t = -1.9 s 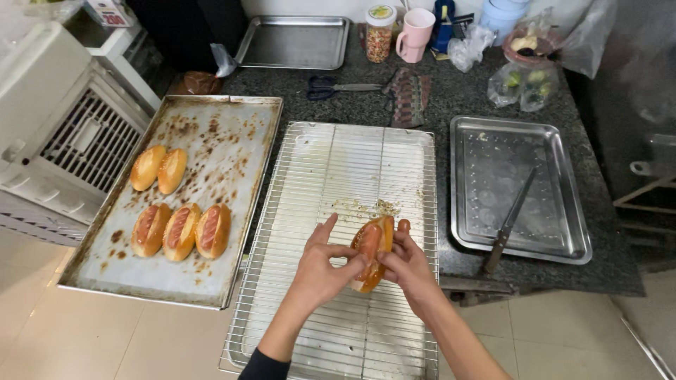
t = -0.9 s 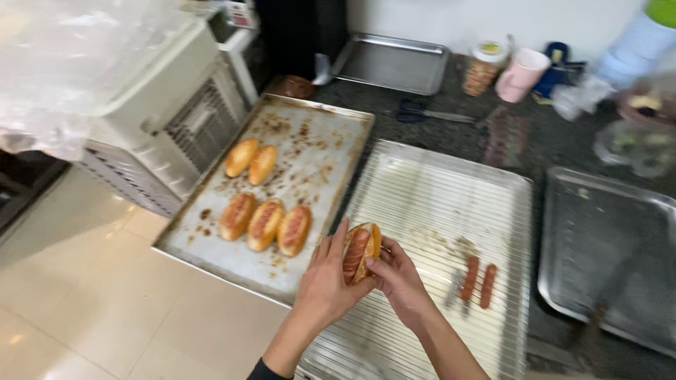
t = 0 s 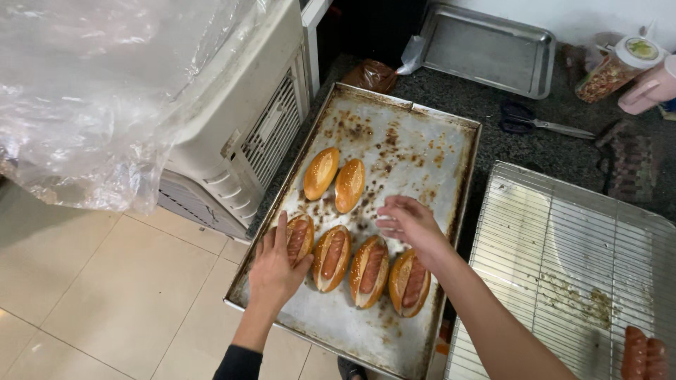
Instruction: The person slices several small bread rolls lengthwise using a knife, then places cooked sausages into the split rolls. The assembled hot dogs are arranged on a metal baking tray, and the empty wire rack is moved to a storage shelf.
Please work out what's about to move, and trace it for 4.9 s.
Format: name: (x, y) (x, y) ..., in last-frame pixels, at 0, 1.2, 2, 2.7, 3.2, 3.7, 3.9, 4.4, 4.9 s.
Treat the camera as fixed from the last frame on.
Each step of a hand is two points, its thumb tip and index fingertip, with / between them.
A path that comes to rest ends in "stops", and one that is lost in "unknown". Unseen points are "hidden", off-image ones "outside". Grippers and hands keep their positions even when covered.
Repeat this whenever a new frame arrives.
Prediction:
split golden bread roll: (350, 185) (413, 237) outside outside outside outside outside outside (479, 285)
scored cooked sausage: (634, 354) (634, 354) (628, 358) (623, 362) outside outside outside outside (481, 289)
left hand: (310, 256)/(280, 211) (421, 255)/(394, 202) outside outside/(619, 377) outside outside outside outside (503, 320)/(471, 242)
right hand: (390, 209)/(388, 202) (429, 238)/(427, 218) outside outside outside outside outside outside/(657, 373) (528, 313)/(507, 298)

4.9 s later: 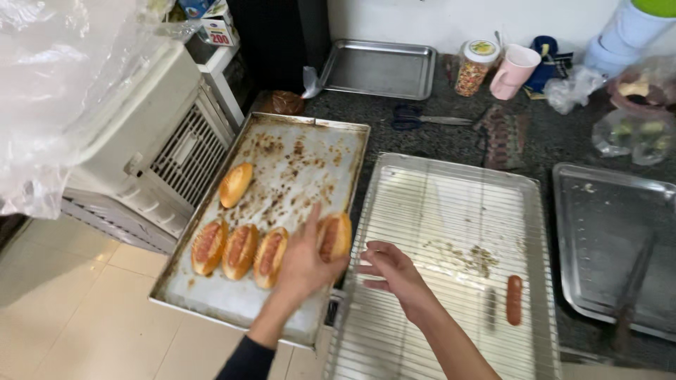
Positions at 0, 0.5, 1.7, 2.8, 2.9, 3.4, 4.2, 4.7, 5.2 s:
split golden bread roll: (334, 239) (305, 192) (298, 199) stops
split golden bread roll: (236, 185) (236, 185) (324, 211) (529, 335) (534, 331) (571, 335) (506, 318) (504, 320) (504, 312)
scored cooked sausage: (328, 239) (300, 188) (297, 197) stops
scored cooked sausage: (514, 300) (514, 300) (514, 300) (514, 300) (514, 300) (506, 295) (529, 326) (512, 322) (508, 307)
left hand: (346, 259)/(312, 201) (313, 203)/(293, 164) (310, 231)/(292, 172) (548, 340)/(538, 284) (540, 325)/(525, 283) (513, 306)/(492, 314) (518, 339)/(519, 332) (516, 343)/(509, 329) (528, 334)/(498, 306)
right hand: (371, 253)/(367, 249) (346, 224)/(347, 221) (323, 213)/(334, 201) (555, 337)/(543, 315) (567, 336)/(555, 315) (602, 339)/(589, 322) (535, 324)/(526, 295) (526, 324)/(521, 293) (528, 322)/(514, 294)

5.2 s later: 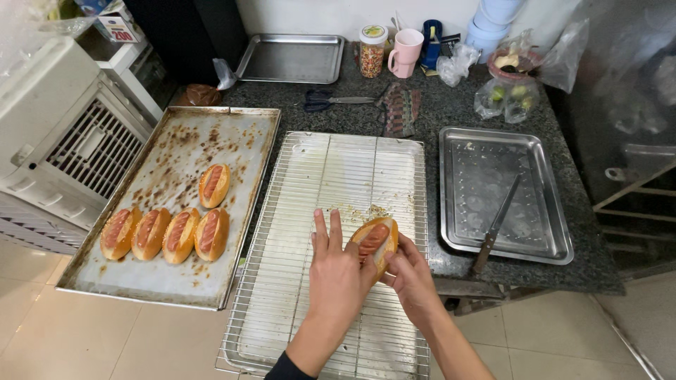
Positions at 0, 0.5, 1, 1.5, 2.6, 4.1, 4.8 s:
split golden bread roll: (374, 248) (337, 240) (188, 198) (184, 177) (167, 195) (167, 195) hidden
scored cooked sausage: (371, 242) (335, 235) (177, 198) (179, 175) (163, 191) (163, 191) hidden
wire rack on metal tray: (341, 245) (341, 245) (341, 245) (341, 245) (341, 245) (322, 243) outside
left hand: (376, 256)/(356, 239) (340, 259)/(307, 211) (195, 217)/(155, 169) (191, 190)/(169, 156) (233, 309)/(221, 307) (181, 314)/(199, 298) outside
right hand: (389, 252)/(386, 233) (351, 236)/(351, 221) (241, 204)/(245, 209) (236, 203)/(240, 202) (439, 319)/(456, 312) outside/(394, 372) unknown

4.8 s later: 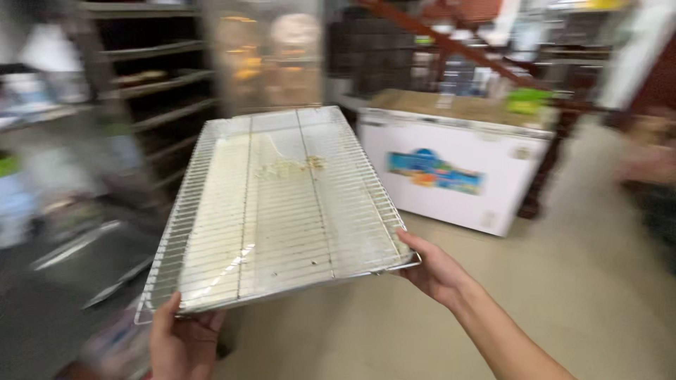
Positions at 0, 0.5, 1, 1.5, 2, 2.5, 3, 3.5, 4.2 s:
wire rack on metal tray: (280, 201) (461, 162) (670, 134) outside outside outside outside outside outside
left hand: (174, 295)/(190, 274) (358, 192)/(370, 184) (529, 140)/(540, 144) (605, 111)/(613, 117) (663, 85)/(670, 93) outside outside outside outside
right hand: (401, 231)/(384, 235) (602, 241)/(577, 240) outside outside outside outside outside outside unknown

